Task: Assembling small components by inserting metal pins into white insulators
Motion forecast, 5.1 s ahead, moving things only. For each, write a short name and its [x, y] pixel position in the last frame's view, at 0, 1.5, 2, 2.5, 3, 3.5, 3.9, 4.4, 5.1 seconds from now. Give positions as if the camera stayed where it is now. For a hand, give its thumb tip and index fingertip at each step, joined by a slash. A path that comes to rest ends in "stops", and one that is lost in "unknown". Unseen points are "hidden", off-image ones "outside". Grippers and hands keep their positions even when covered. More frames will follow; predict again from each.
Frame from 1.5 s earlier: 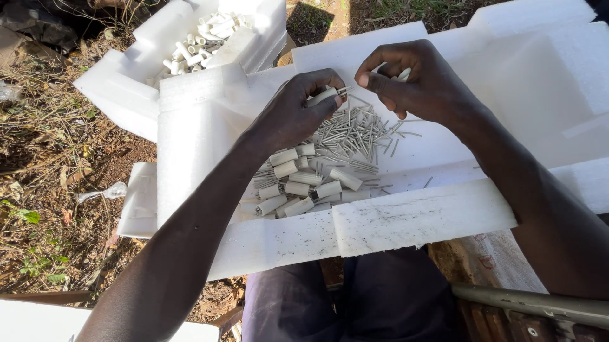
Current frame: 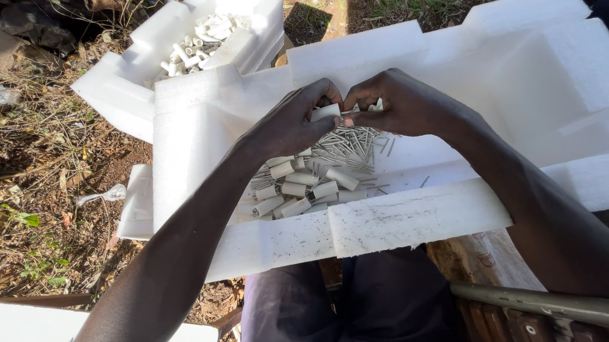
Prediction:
white tube insulator: [325, 113] [348, 83] [366, 81] [396, 64] [379, 92] [370, 76] [385, 76] hidden hidden
white tube insulator filled with pins: hidden hidden hidden [339, 127] [317, 89] [307, 82] [307, 88] [326, 99] [336, 102]
bunch of white tube insulators: [376, 105] [396, 72] [399, 70] [405, 83] [395, 102] [391, 93] [401, 94] [384, 115] [393, 112]
left hand: [336, 120]/[340, 106] [325, 120]/[336, 127] [299, 147]/[315, 150] [343, 123]/[339, 116] [345, 88]/[343, 90] [338, 77]/[331, 84] [339, 78]/[336, 90] [349, 105]/[350, 94] [366, 104]/[364, 104]
right hand: [353, 116]/[341, 113] [352, 78]/[363, 73] [361, 76]/[360, 67] [374, 55]/[382, 65] [355, 72]/[351, 94] [378, 59]/[345, 63] [365, 80]/[367, 82] [356, 106]/[344, 108] [362, 99]/[369, 114]

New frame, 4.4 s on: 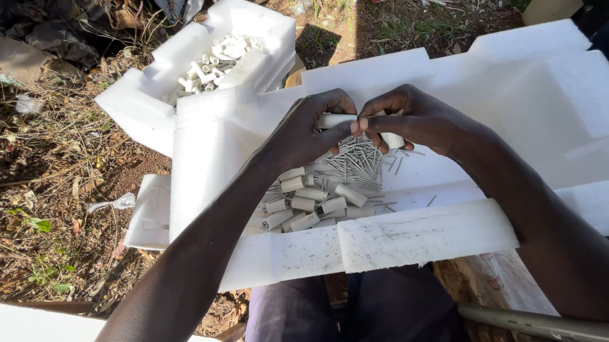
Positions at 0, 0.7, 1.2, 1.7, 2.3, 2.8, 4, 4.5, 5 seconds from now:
white tube insulator filled with pins: [336, 121] [346, 124] [338, 123] [339, 136] [327, 145] [347, 109] [343, 110] [360, 117] [361, 114]
bunch of white tube insulators: [391, 137] [400, 135] [388, 126] [385, 130] [381, 151] [387, 127] [403, 100] [392, 93] [395, 88]
left hand: [358, 126]/[359, 116] [375, 127]/[373, 127] [354, 131]/[358, 116] [352, 148]/[366, 137] [348, 165]/[358, 159] [351, 127]/[357, 101] [370, 101]/[374, 111] [385, 112]/[384, 109] [390, 99]/[394, 111]
right hand: [365, 128]/[353, 129] [371, 122]/[377, 136] [363, 129]/[361, 136] [356, 146]/[362, 158] [354, 155]/[359, 169] [362, 129]/[352, 135] [382, 75]/[368, 79] [387, 61]/[373, 77] [399, 46]/[384, 72]

